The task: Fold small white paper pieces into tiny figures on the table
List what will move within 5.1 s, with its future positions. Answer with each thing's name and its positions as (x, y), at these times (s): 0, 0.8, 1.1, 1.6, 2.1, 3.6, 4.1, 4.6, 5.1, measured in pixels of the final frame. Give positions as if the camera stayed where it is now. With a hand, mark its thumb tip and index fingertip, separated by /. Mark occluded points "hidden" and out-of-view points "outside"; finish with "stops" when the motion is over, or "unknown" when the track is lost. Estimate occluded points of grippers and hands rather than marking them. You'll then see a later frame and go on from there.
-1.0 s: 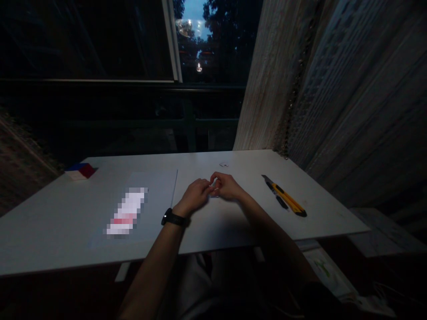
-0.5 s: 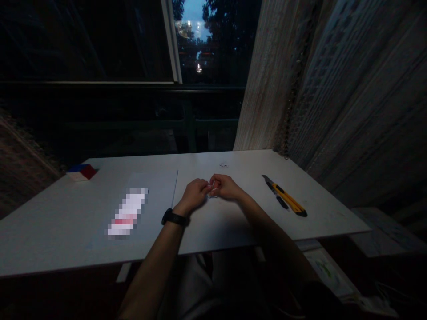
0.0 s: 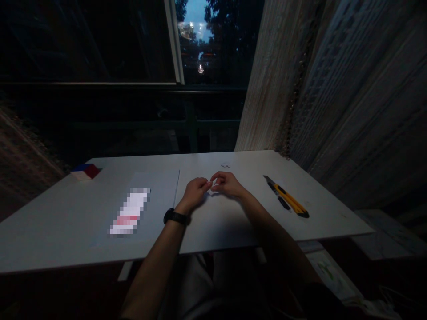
left hand: (211, 184)/(207, 192) (209, 177)/(208, 187) (209, 178)/(212, 179) (211, 179)/(210, 174) (210, 179)/(208, 172) (211, 180)/(210, 184) stops
right hand: (211, 190)/(212, 182) (214, 180)/(216, 179) (215, 182)/(217, 178) (216, 179)/(217, 177) (214, 179)/(213, 179) (210, 183)/(213, 185) (213, 180)/(215, 181) (214, 178)/(216, 180) (213, 176)/(215, 182)

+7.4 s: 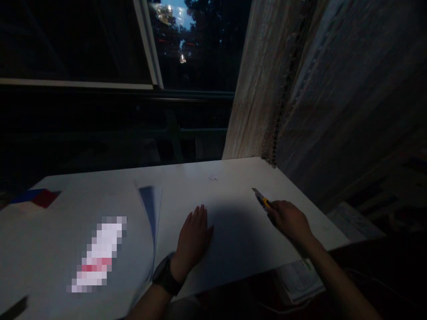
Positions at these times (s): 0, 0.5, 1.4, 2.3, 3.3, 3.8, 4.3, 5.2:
black pen: (271, 217) (258, 201) (221, 195) stops
left hand: (211, 227)/(208, 211) (213, 231)/(210, 214) (213, 233)/(214, 216) stops
right hand: (272, 209)/(272, 206) (261, 209)/(255, 206) (212, 197)/(212, 197) (209, 201)/(210, 203) (208, 203)/(212, 206) stops

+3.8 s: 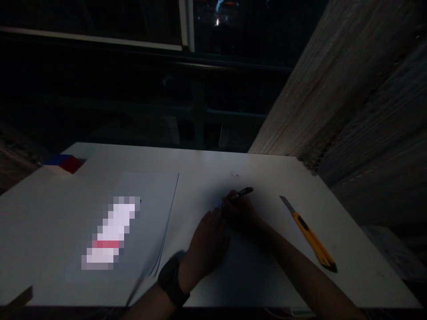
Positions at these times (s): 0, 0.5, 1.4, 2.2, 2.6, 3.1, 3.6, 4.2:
black pen: (238, 196) (239, 196) (239, 196) (233, 188) (232, 190) stops

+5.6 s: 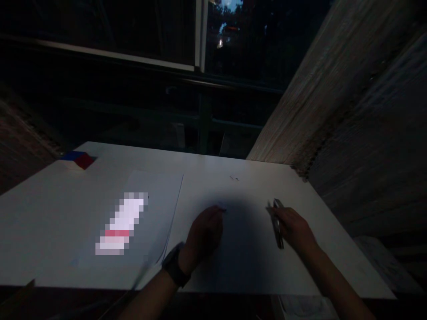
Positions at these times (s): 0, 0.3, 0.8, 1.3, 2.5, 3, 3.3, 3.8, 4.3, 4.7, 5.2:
small folded white paper: (223, 211) (221, 210) (221, 210) (219, 206) (215, 203) (214, 200) (213, 199) (221, 201) (219, 198) (217, 199) (219, 202)
left hand: (221, 221)/(227, 212) (211, 203)/(215, 204) (198, 190)/(197, 197) (216, 199)/(209, 208) (215, 194)/(211, 203) (214, 193)/(214, 202) (215, 194)/(213, 203) (218, 196)/(216, 201) (217, 201)/(213, 194) (215, 200)/(212, 192) (217, 201)/(215, 195)
right hand: (282, 220)/(269, 210) (289, 227)/(273, 215) (274, 216)/(266, 209) (220, 206)/(224, 208) (218, 195)/(218, 204) (218, 195)/(218, 205) (220, 196)/(218, 203) (221, 195)/(221, 201) (222, 193)/(218, 199) (222, 198)/(224, 192) (222, 200)/(223, 195)

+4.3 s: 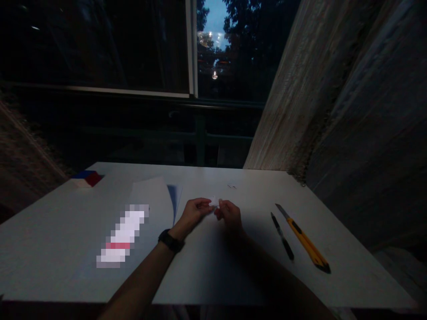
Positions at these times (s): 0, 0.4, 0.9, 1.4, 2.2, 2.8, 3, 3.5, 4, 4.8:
left hand: (215, 209)/(211, 203) (213, 208)/(210, 201) (215, 208)/(213, 204) (215, 209)/(212, 204) (217, 210)/(214, 205) (216, 208)/(214, 204) (216, 208)/(213, 202) (216, 208)/(213, 205) (216, 207)/(213, 205) (216, 204)/(216, 213)
right hand: (219, 201)/(217, 208) (220, 206)/(222, 200) (220, 207)/(222, 203) (220, 208)/(221, 204) (219, 206)/(221, 204) (218, 208)/(221, 204) (218, 208)/(221, 205) (217, 209)/(220, 206) (218, 208)/(219, 207) (217, 208)/(219, 210)

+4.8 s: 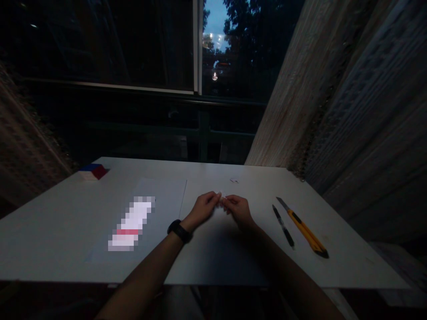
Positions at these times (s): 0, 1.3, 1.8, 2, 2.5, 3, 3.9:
small folded white paper: (221, 199) (220, 201) (224, 195) (223, 196) (223, 199) (222, 198) (227, 206)
left hand: (221, 195)/(221, 205) (221, 196)/(220, 197) (223, 200)/(220, 192) (222, 202)/(220, 193) (221, 201)/(218, 192) (222, 202)/(218, 192) (223, 209)/(227, 205)
right hand: (222, 199)/(223, 202) (222, 200)/(223, 202) (223, 200)/(225, 198) (223, 201)/(225, 198) (223, 202)/(225, 200) (224, 201)/(225, 200) (239, 201)/(239, 204)

